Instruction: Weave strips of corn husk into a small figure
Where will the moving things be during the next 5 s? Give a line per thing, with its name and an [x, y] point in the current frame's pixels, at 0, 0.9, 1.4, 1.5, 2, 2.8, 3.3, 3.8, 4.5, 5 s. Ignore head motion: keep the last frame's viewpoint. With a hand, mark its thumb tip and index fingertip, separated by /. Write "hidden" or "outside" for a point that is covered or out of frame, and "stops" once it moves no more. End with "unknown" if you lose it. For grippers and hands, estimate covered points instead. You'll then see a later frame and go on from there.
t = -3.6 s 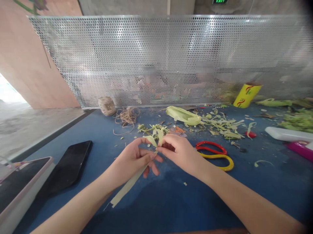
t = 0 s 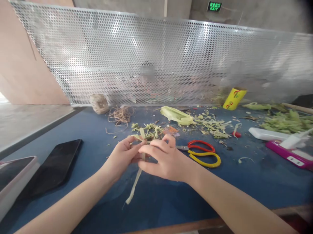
pale green woven corn husk strips: [144, 151] [150, 145] [147, 143] [150, 145] [150, 147] [148, 146] [151, 148] [150, 149] [156, 157] [154, 157]
left hand: [149, 144]/[146, 142] [153, 149]/[150, 146] [149, 147]/[146, 144] [150, 149]/[148, 146] [152, 157]/[153, 156] [154, 155]/[153, 157] [157, 157]/[156, 160] [153, 151]/[151, 163] [160, 166]/[159, 165] [163, 169]/[158, 159]
right hand: [150, 161]/[143, 165] [155, 140]/[156, 141] [156, 151]/[149, 151] [155, 151]/[151, 154] [153, 146]/[153, 148] [156, 145]/[156, 138] [155, 150]/[150, 139] [151, 142]/[156, 152] [154, 147]/[152, 145] [153, 145]/[152, 143]

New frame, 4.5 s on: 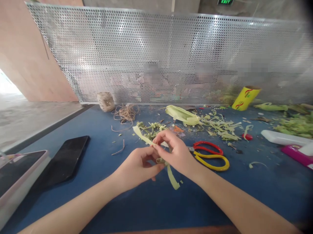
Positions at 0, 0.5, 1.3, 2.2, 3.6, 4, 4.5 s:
pale green woven corn husk strips: [160, 157] [158, 157] [146, 156] [156, 150] [158, 154] [158, 151] [158, 148]
left hand: [165, 167]/[163, 166] [168, 170]/[162, 160] [163, 159]/[160, 162] [158, 148]/[160, 151] [160, 164]/[160, 162] [157, 161]/[159, 160] [153, 158]/[160, 157]
right hand: [159, 147]/[157, 144] [158, 145]/[157, 142] [154, 156]/[149, 155] [159, 149]/[158, 151] [162, 158]/[158, 154] [161, 155]/[157, 151] [163, 153]/[156, 147]

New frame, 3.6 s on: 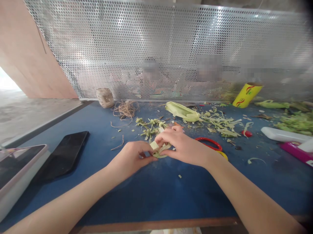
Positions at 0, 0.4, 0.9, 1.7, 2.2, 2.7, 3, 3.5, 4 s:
pale green woven corn husk strips: [156, 149] [156, 145] [156, 143] [159, 145] [157, 143] [154, 142] [154, 141] [154, 139] [153, 139]
left hand: [158, 158]/[159, 157] [155, 156]/[157, 155] [152, 153]/[158, 152] [154, 153]/[158, 145] [153, 146]/[154, 130] [150, 144]/[150, 127] [150, 144]/[150, 128] [152, 141]/[147, 123] [152, 141]/[148, 125]
right hand: [160, 152]/[156, 149] [159, 150]/[155, 145] [161, 148]/[155, 142] [156, 151]/[154, 141] [156, 145]/[153, 140] [154, 147]/[149, 141] [154, 144]/[151, 141] [155, 141]/[150, 137] [155, 141]/[148, 138]

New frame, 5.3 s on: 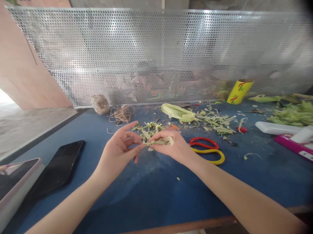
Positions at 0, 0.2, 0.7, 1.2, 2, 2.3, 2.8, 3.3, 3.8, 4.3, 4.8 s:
pale green woven corn husk strips: [151, 143] [155, 134] [155, 134] [146, 143] [144, 143] [144, 142] [144, 145] [143, 141] [147, 145] [148, 142] [151, 139]
left hand: [146, 146]/[139, 123] [136, 137]/[134, 122] [124, 139]/[132, 129] [149, 147]/[146, 142] [147, 146]/[146, 150] [150, 147]/[147, 146] [153, 148]/[147, 147] [146, 141]/[144, 149] [145, 138]/[148, 139] [140, 136]/[137, 148] [151, 151]/[143, 136]
right hand: [150, 148]/[149, 145] [156, 138]/[155, 136] [155, 136]/[154, 133] [152, 147]/[148, 138] [154, 149]/[149, 139] [155, 145]/[150, 143] [150, 150]/[150, 144] [157, 147]/[158, 152] [144, 152]/[143, 137] [148, 145]/[147, 146] [149, 143]/[150, 141]

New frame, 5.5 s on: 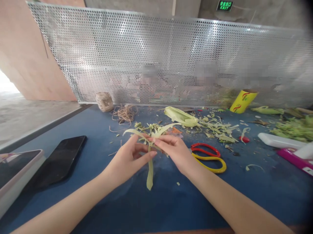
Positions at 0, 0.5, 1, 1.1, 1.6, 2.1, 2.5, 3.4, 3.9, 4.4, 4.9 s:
pale green woven corn husk strips: [151, 140] [150, 145] [151, 145] [150, 144] [146, 143] [150, 147] [150, 148] [154, 146] [154, 144] [154, 146] [151, 147]
left hand: [155, 152]/[151, 141] [157, 148]/[153, 148] [157, 148]/[155, 150] [154, 144]/[153, 149] [150, 143]/[147, 147] [152, 142]/[153, 137] [150, 144]/[152, 138] [155, 155]/[147, 130] [152, 154]/[148, 140] [159, 153]/[154, 142] [159, 150]/[156, 155]
right hand: [154, 140]/[150, 142] [154, 143]/[153, 143] [157, 137]/[158, 142] [156, 137]/[157, 141] [152, 153]/[158, 157] [149, 152]/[150, 141] [147, 155]/[150, 159] [152, 148]/[155, 148] [154, 144]/[156, 146] [154, 143]/[154, 148] [154, 143]/[153, 146]

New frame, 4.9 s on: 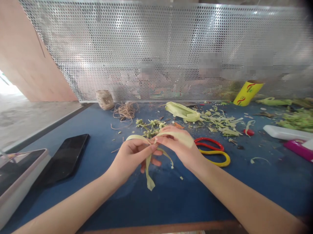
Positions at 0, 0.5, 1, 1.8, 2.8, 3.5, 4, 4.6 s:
pale green woven corn husk strips: [153, 143] [148, 139] [149, 142] [147, 147] [154, 139] [151, 142] [153, 142] [155, 140]
left hand: [161, 146]/[158, 150] [150, 138]/[154, 143] [154, 143]/[153, 147] [151, 140]/[152, 140] [154, 144]/[154, 144] [154, 146]/[152, 142] [156, 151]/[155, 153] [155, 145]/[155, 156]
right hand: [156, 139]/[155, 142] [154, 142]/[155, 140] [157, 144]/[166, 149] [155, 154]/[146, 155] [158, 137]/[157, 138] [160, 147]/[157, 143] [156, 149]/[160, 151] [154, 147]/[156, 136]

